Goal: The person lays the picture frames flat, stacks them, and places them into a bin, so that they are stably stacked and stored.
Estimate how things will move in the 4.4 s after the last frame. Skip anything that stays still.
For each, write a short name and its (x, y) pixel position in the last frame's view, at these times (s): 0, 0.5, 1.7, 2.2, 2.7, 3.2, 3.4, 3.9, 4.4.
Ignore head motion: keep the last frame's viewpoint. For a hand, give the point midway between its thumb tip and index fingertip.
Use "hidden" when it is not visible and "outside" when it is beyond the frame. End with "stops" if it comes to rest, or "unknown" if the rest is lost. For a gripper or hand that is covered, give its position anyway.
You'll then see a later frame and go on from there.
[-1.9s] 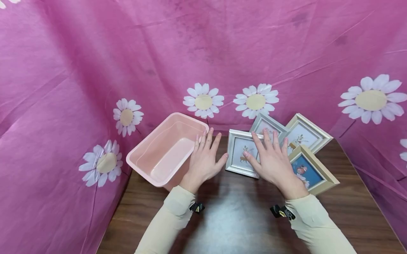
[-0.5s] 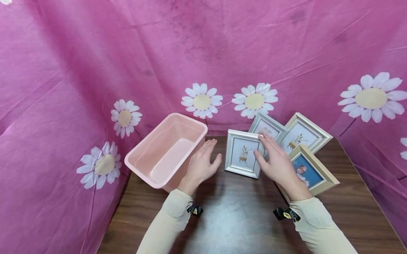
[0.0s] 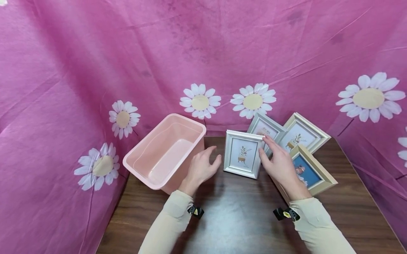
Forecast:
left hand: (222, 152) (224, 156) (225, 163) stops

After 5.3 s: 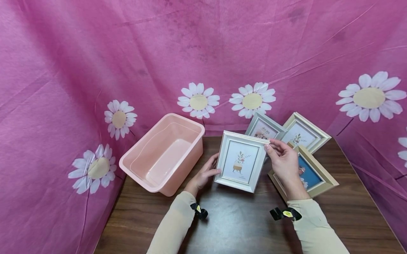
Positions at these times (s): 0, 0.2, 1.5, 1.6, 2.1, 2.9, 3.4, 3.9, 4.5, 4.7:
left hand: (225, 163) (226, 163) (222, 171) (222, 172) (221, 176) (219, 176) (217, 176) (214, 174) (213, 173) (212, 172)

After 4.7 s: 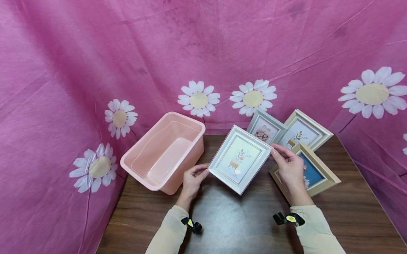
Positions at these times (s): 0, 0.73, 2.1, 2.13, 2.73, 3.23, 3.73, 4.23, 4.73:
white picture frame with deer print: (239, 159) (238, 160) (236, 163) (236, 163) (236, 166) (236, 168) (235, 170) (237, 171) (237, 173)
left hand: (212, 170) (210, 168) (208, 162) (208, 162) (208, 162) (209, 162) (210, 161) (212, 161) (213, 161)
right hand: (278, 147) (278, 150) (275, 162) (275, 162) (275, 168) (274, 174) (273, 179) (274, 183) (273, 187)

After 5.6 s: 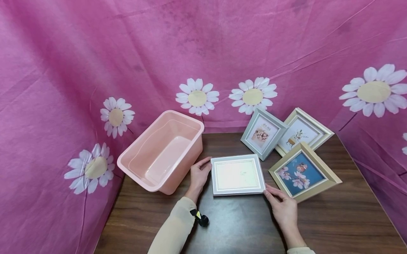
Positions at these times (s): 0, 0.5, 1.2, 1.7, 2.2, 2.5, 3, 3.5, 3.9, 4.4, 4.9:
left hand: (215, 162) (216, 162) (216, 163) (217, 163) (216, 162) (214, 162) (215, 160) (219, 159) (222, 160) (227, 161) (232, 162)
right hand: (271, 191) (271, 191) (269, 192) (268, 192) (270, 192) (274, 192) (277, 189) (281, 186) (285, 183) (291, 182) (297, 181)

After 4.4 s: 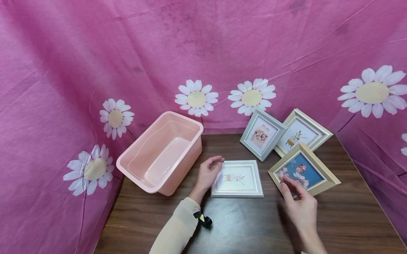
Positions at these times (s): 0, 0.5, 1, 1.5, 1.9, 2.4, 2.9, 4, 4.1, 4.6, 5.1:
left hand: (226, 162) (232, 162) (238, 164) (244, 165) (248, 165) (256, 168) (265, 169) (277, 172) stops
right hand: (290, 182) (296, 182) (307, 181) (319, 180) (329, 180) (341, 181) (350, 179) (343, 181) (343, 182) (343, 182) (349, 182)

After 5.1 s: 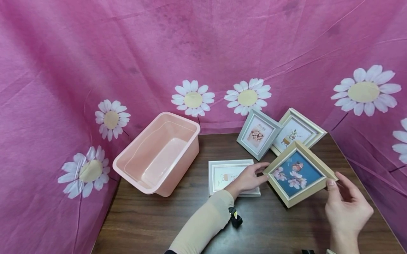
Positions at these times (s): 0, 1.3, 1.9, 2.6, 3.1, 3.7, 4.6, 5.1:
tan picture frame with blue floral print: (298, 174) (290, 175) (284, 175) (277, 175) stops
left hand: (275, 171) (266, 166) (261, 164) (255, 165) (254, 167) (251, 168) (245, 174) (243, 175)
right hand: (343, 179) (339, 177) (331, 175) (324, 175) stops

